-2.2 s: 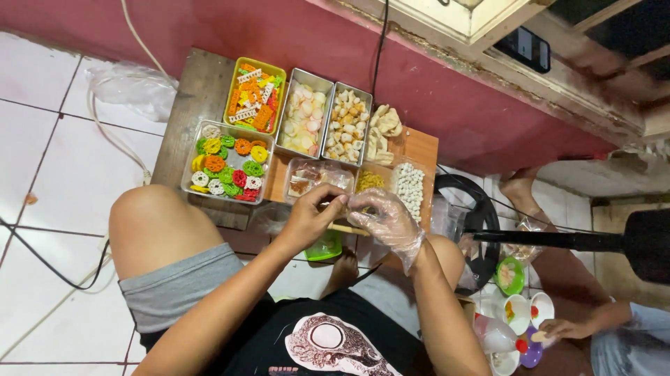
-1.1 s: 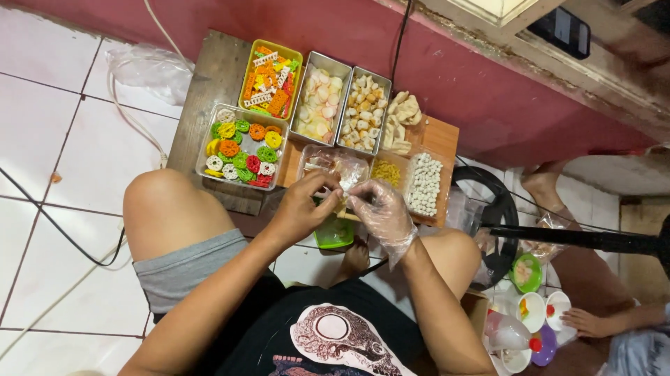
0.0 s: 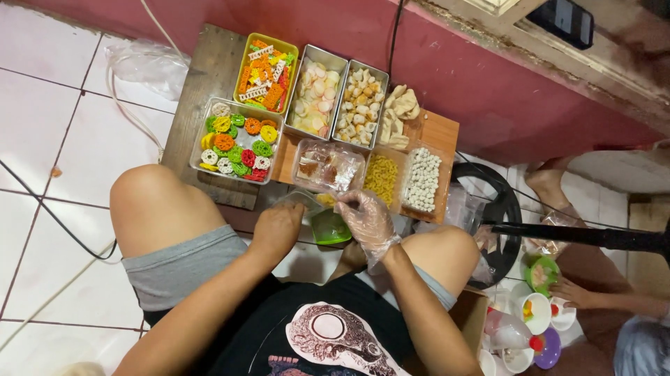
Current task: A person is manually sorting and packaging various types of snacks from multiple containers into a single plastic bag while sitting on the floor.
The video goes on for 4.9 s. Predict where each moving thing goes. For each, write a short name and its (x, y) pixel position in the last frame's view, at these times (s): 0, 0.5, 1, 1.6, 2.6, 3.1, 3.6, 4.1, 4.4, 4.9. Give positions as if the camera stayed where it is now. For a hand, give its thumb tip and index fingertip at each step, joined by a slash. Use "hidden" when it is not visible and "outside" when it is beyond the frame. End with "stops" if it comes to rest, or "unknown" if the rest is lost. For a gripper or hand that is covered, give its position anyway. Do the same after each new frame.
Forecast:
larger clear plastic bag of snack packets: (300, 206) (308, 205) (289, 205) (290, 204) (292, 207) (292, 207) (279, 196) stops
left hand: (295, 210)/(298, 213) (300, 216)/(302, 215) (275, 215)/(279, 213) (268, 208)/(274, 202) (267, 206)/(273, 202) (268, 208)/(274, 193) (221, 164)/(224, 156) (225, 167)/(226, 162) (227, 167)/(228, 162) (232, 165)/(233, 161)
right hand: (338, 205)/(339, 200) (334, 206)/(329, 200) (345, 213)/(343, 207) (367, 197)/(366, 191) (317, 240)/(320, 236) (318, 245)/(322, 241) (335, 242)/(326, 224) (331, 196)/(335, 191) (333, 192)/(338, 189) (329, 211)/(334, 210)

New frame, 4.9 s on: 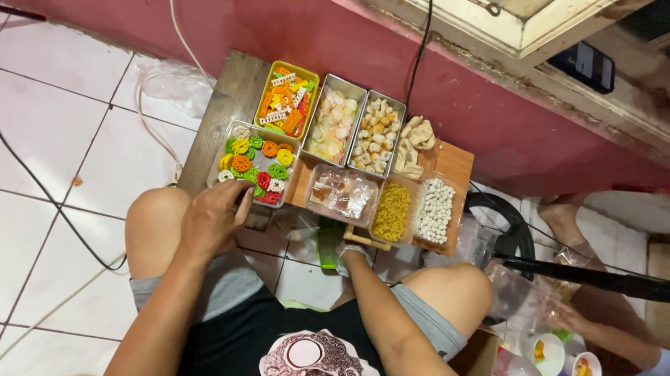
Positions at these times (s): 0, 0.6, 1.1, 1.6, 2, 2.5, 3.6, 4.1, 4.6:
left hand: (250, 192)/(251, 188) (255, 191)/(256, 186) (321, 237)/(316, 227) (310, 218)/(308, 220) (310, 218)/(313, 216) (312, 222)/(317, 221) (328, 231)/(332, 218) (339, 240)/(337, 220) (336, 239)/(334, 217)
right hand: (336, 231)/(342, 230) (339, 252)/(338, 250) (338, 225)/(339, 220) (333, 228)/(334, 223) (328, 230)/(333, 223) (330, 222)/(334, 219) (331, 241)/(328, 236) stops

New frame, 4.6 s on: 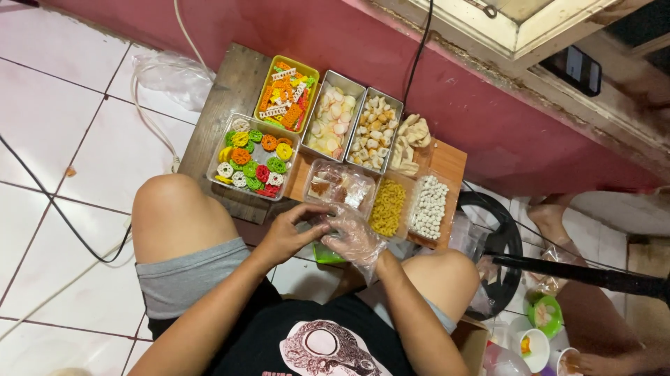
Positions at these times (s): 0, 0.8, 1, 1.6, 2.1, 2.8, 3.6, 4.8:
small clear plastic pouch: (326, 219) (296, 208) (283, 199) (226, 140) (227, 134) (223, 134) (239, 142) (235, 141)
left hand: (330, 230)/(329, 209) (306, 221)/(306, 197) (289, 207)/(288, 184) (237, 142)/(227, 124) (238, 136)/(228, 118) (236, 134)/(226, 117) (252, 148)/(244, 128) (249, 145)/(240, 126)
right hand: (324, 237)/(325, 232) (307, 218)/(300, 208) (297, 203)/(291, 195) (317, 149)/(321, 134) (287, 119)/(289, 100) (287, 109)/(287, 101) (266, 129)/(273, 113) (324, 205)/(322, 194)

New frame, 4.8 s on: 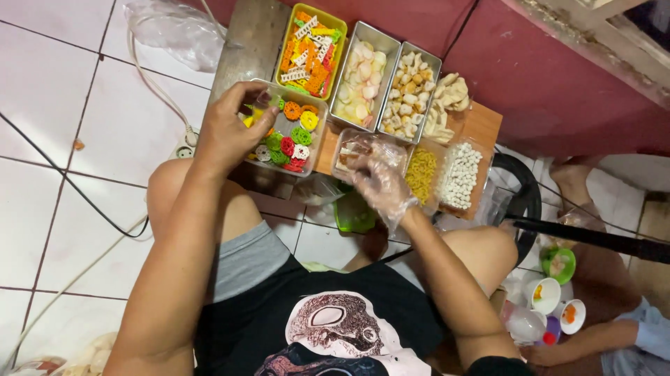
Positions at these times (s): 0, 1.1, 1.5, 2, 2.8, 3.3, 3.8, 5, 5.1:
larger clear plastic bag of snack packets: (319, 191) (307, 200) (335, 205) (320, 200) (305, 190) (312, 196) stops
small clear plastic pouch: (261, 108) (278, 159) (284, 153) (282, 157) (293, 167) (309, 176) (332, 192) (454, 211) (458, 210)
left hand: (276, 113)/(266, 90) (293, 170)/(286, 146) (296, 161)/(290, 139) (295, 166)/(289, 144) (304, 177)/(300, 153) (309, 176)/(306, 153) (338, 194)/(332, 168) (460, 224)/(459, 202) (462, 222)/(463, 201)
right hand: (354, 178)/(351, 166) (325, 207)/(326, 202) (378, 194)/(374, 195) (336, 213)/(337, 214) (320, 205)/(322, 198) (324, 206)/(324, 193) (348, 202)/(338, 201) (450, 195)/(455, 180) (452, 196)/(453, 179)

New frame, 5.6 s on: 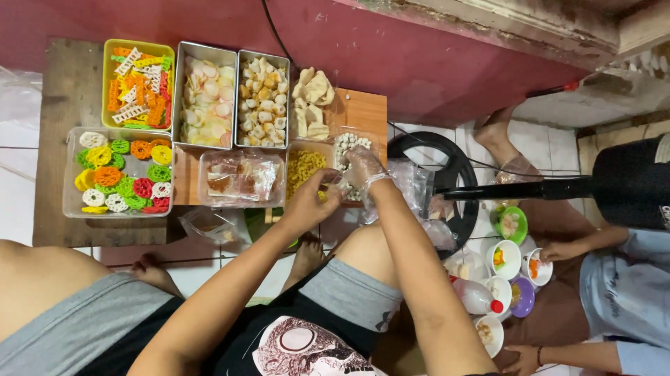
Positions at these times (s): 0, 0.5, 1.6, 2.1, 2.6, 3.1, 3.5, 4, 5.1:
small clear plastic pouch: (335, 185) (344, 179) (357, 171) (360, 171) (359, 170) (361, 170) (350, 160) (338, 159) (354, 164)
left hand: (343, 199)/(337, 176) (349, 190)/(343, 168) (357, 182)/(355, 161) (361, 182)/(358, 161) (360, 180)/(358, 158) (361, 182)/(359, 159) (355, 163)/(348, 143) (345, 164)/(336, 148) (356, 172)/(353, 152)
right hand: (349, 176)/(346, 167) (355, 170)/(354, 165) (363, 159)/(366, 153) (370, 158)/(372, 151) (373, 157)/(375, 151) (370, 167)/(368, 156) (357, 185)/(357, 172) (345, 158)/(343, 170) (355, 163)/(361, 150)

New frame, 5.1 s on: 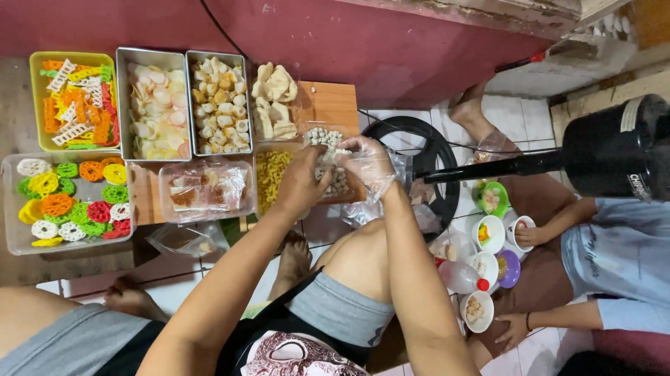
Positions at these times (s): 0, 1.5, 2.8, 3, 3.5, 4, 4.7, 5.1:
small clear plastic pouch: (328, 163) (329, 163) (329, 164) (328, 160) (329, 160) (324, 152) (307, 151) (307, 151)
left hand: (330, 172)/(325, 151) (332, 172)/(327, 153) (330, 175)/(330, 152) (331, 172)/(327, 148) (327, 170)/(328, 145) (324, 161)/(319, 140) (315, 159)/(305, 134) (314, 161)/(305, 135)
right hand: (329, 162)/(335, 147) (335, 165)/(340, 148) (328, 166)/(333, 159) (339, 157)/(341, 157) (332, 158)/(335, 156) (344, 137)/(344, 142) (321, 160)/(317, 162) (326, 180)/(320, 161)

